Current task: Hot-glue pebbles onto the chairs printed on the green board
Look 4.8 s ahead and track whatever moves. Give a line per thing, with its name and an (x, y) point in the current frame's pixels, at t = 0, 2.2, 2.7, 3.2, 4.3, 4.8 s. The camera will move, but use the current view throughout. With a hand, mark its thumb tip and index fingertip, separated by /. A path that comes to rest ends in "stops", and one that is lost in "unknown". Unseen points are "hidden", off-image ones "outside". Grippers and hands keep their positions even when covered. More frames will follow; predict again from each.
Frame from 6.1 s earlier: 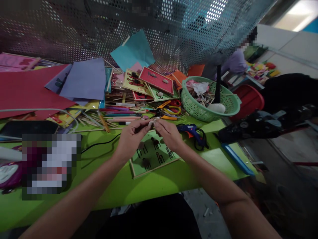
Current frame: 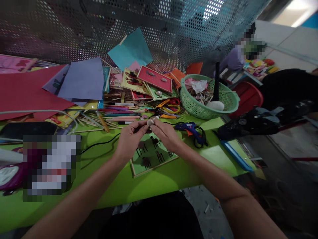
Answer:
small pale grey pebble: (150, 123) (152, 127) (150, 130) (154, 129) (153, 130) (152, 130)
left hand: (152, 126)/(152, 122) (151, 128)/(150, 129) (150, 131)/(151, 131) (149, 132)/(150, 131) (149, 134)/(149, 134) (148, 132)/(149, 131)
right hand: (150, 126)/(149, 131) (155, 129)/(161, 137) unknown

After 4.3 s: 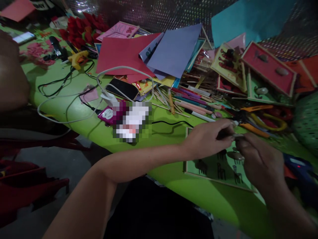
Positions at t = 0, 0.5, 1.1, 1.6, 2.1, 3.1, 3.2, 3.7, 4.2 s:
left hand: (234, 139)/(233, 139) (234, 136)/(235, 135) (235, 133)/(240, 131) (236, 134)/(239, 132) (235, 134)/(239, 131) (239, 135)/(237, 130) (240, 134)/(238, 130) (240, 134)/(239, 131) (233, 137)/(239, 135)
right hand: (240, 143)/(243, 152) (236, 141)/(238, 149) (241, 137)/(236, 146) (242, 134)/(239, 144) (234, 133)/(234, 141) (245, 134)/(244, 145) (243, 134)/(242, 144) (240, 135)/(237, 143) (238, 142)/(233, 148)

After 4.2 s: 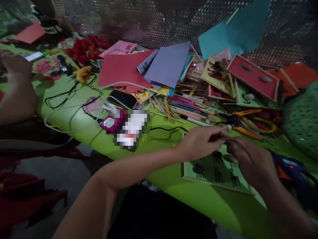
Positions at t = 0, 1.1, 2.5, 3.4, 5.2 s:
small pale grey pebble: (228, 138) (230, 139) (235, 136) (229, 129) (220, 118)
left hand: (225, 140)/(231, 139) (224, 140)/(229, 142) (239, 140)/(233, 135) (235, 131)/(228, 125) (219, 120)/(223, 115)
right hand: (231, 145)/(228, 151) (232, 144)/(232, 153) (243, 140)/(246, 151) (265, 133)/(253, 132) outside

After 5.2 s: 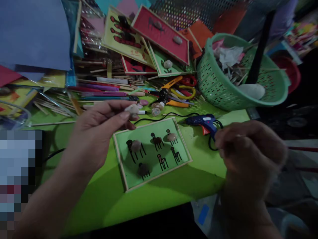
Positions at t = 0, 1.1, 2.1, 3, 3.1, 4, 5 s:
small pale grey pebble: (132, 110) (142, 118) (139, 117) (149, 123) stops
blue hot glue gun: (205, 121) (205, 121) (226, 153) (204, 159) (202, 160) (200, 161) (200, 157)
left hand: (132, 114)/(133, 105) (137, 118)/(143, 113) (137, 117)/(141, 114) (146, 124)/(148, 119) (146, 124)/(147, 119) (145, 123)/(146, 120) (144, 123)/(146, 120)
right hand: (232, 137)/(228, 139) (223, 139)/(219, 133) (223, 170)/(219, 163) (200, 174)/(200, 168) (199, 174)/(199, 167) (197, 172)/(204, 172) (197, 169)/(201, 167)

